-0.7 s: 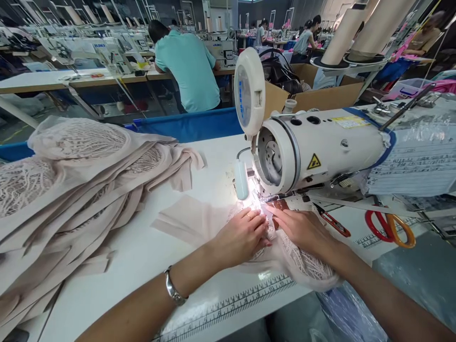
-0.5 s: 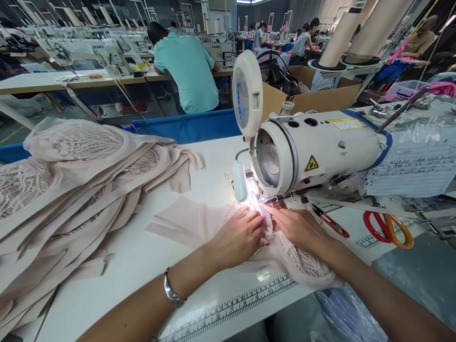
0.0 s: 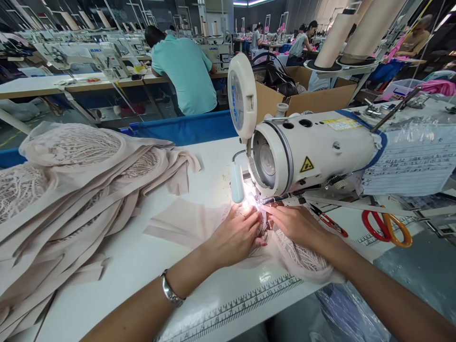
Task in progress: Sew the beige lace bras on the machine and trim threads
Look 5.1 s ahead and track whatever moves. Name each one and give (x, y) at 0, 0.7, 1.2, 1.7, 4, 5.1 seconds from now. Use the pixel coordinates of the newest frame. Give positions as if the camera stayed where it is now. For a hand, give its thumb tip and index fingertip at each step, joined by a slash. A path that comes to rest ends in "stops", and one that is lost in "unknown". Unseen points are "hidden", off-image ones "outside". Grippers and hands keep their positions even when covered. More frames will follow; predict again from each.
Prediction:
beige lace bra: (272, 240) (272, 238) (273, 239) (271, 230) (267, 221) (273, 230)
left hand: (265, 236)/(258, 227) (265, 235)/(257, 225) (263, 231)/(260, 222) (265, 232)/(260, 217) (245, 212)/(254, 212) (265, 230)/(262, 212)
right hand: (273, 216)/(263, 211) (277, 214)/(265, 213) (291, 219)/(266, 213) (281, 212)/(267, 209) (288, 211)/(270, 207) (276, 205)/(276, 205)

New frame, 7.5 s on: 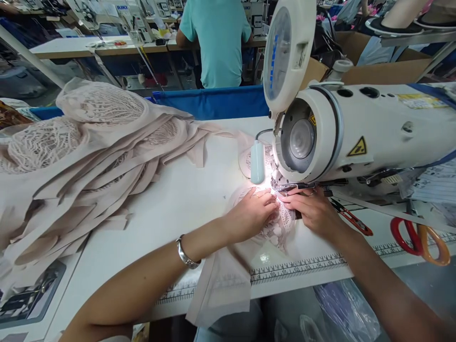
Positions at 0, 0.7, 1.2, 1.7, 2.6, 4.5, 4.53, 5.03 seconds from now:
beige lace bra: (267, 228) (260, 216) (257, 218) (255, 217) (240, 192) (227, 176) stops
left hand: (272, 212)/(274, 211) (258, 203)/(265, 210) (266, 201)/(264, 207) (262, 200)/(269, 200) (270, 214)/(275, 213) (260, 191)/(266, 183) stops
right hand: (299, 200)/(285, 209) (298, 201)/(281, 206) (293, 203)/(278, 205) (295, 202)/(278, 205) (293, 202)/(277, 198) (320, 190)/(317, 193) (314, 188)/(313, 191) (294, 177)/(293, 165)

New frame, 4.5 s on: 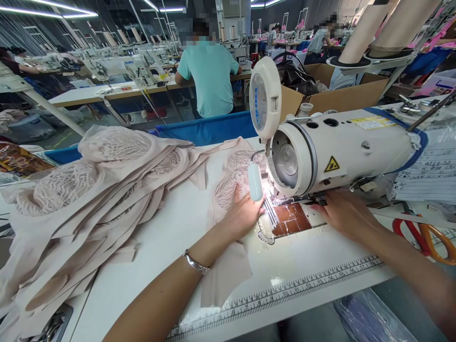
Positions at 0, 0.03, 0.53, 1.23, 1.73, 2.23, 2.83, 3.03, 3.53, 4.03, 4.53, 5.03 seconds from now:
beige lace bra: (229, 195) (229, 195) (228, 194) (242, 221) (237, 318) outside outside outside outside outside outside outside
red thread snips: hidden hidden hidden (296, 232) outside outside outside outside outside outside outside outside
left hand: (262, 206)/(267, 198) (262, 206)/(266, 198) (261, 206)/(265, 199) (218, 221)/(225, 225) outside/(267, 325) outside outside outside outside outside outside outside
right hand: (318, 200)/(316, 202) (313, 198)/(313, 201) (293, 189)/(289, 178) (300, 227)/(283, 229) outside outside outside outside outside outside outside outside

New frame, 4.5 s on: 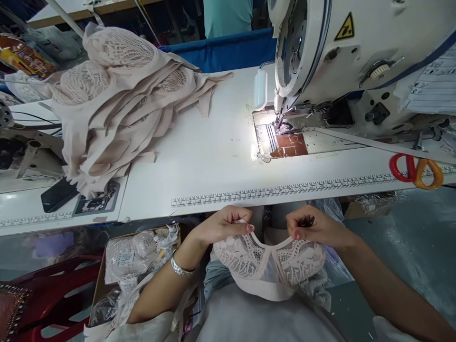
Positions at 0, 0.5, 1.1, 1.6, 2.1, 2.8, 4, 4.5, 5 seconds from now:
beige lace bra: (269, 264) (269, 262) (273, 258) (272, 259) (256, 260) (261, 263) (269, 262) stops
red thread snips: (306, 222) (308, 219) (315, 212) (312, 211) (294, 231) (297, 236) (296, 233) stops
left hand: (258, 227)/(231, 224) (256, 224)/(230, 222) (251, 212)/(233, 220) (250, 210)/(233, 219) (258, 216)/(239, 224) (256, 215)/(238, 223) (280, 264)/(262, 259) (270, 269)/(256, 260) (261, 264)/(259, 256)
right hand: (291, 235)/(305, 236) (292, 226)/(307, 233) (298, 212)/(312, 225) (294, 213)/(311, 224) (283, 252)/(274, 239) (278, 247)/(276, 254) (277, 247)/(287, 248) (273, 247)/(283, 248) (275, 251)/(281, 249)

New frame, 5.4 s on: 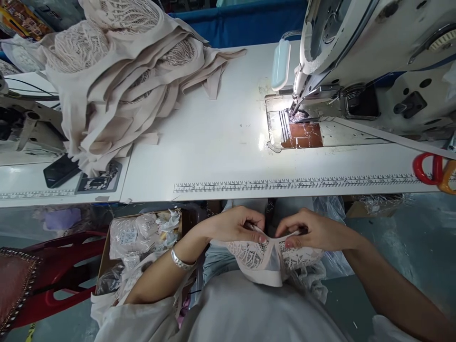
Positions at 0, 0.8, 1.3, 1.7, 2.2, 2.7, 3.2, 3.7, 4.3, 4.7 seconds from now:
beige lace bra: (269, 256) (301, 254) (292, 242) (283, 240) (279, 225) (285, 250) (278, 224) (278, 221) (291, 242) (291, 236)
red thread snips: (299, 230) (343, 254) (323, 260) (318, 249) (325, 243) (356, 260) (350, 233) (343, 223) (320, 240) (332, 233)
left hand: (269, 244)/(255, 237) (300, 270)/(300, 246) (285, 236)/(284, 235) (274, 228)/(271, 226) (266, 227)/(261, 220) (262, 224)/(254, 223) (250, 217)/(247, 216) (249, 215)/(246, 214) (304, 243)/(292, 249) (296, 235)/(285, 243)
right hand: (280, 245)/(279, 245) (309, 249)/(308, 261) (305, 237)/(294, 235) (305, 236)/(299, 242) (311, 226)/(301, 227) (328, 256)/(331, 267) (323, 225)/(327, 231) (318, 215)/(315, 220) (293, 235)/(296, 239) (305, 230)/(306, 226)

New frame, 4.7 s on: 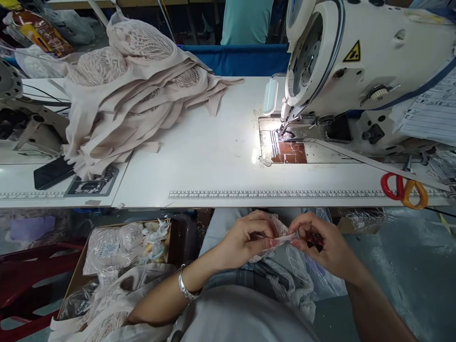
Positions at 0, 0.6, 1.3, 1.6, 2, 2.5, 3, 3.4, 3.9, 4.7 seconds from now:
beige lace bra: (278, 242) (279, 237) (278, 236) (280, 237) (279, 238) (277, 238) (280, 237) (277, 238) (278, 240) (281, 263)
red thread snips: (313, 239) (316, 233) (317, 231) (312, 231) (308, 228) (308, 229) (307, 224) (302, 226) (299, 227) (318, 269)
left hand: (281, 239)/(272, 249) (276, 231)/(270, 237) (292, 229)/(284, 231) (289, 229)/(282, 231) (291, 231)/(284, 232) (296, 229)/(285, 232) (296, 230)/(286, 234) (291, 227)/(284, 232) (289, 229)/(284, 235) (276, 217)/(277, 202)
right hand: (291, 237)/(291, 234) (292, 230)/(294, 239) (303, 224)/(302, 238) (293, 226)/(294, 229) (287, 221)/(287, 231) (289, 223)/(290, 228) (288, 221)/(292, 230) (291, 222)/(285, 226) (283, 221)/(283, 225) (309, 279)/(321, 281)

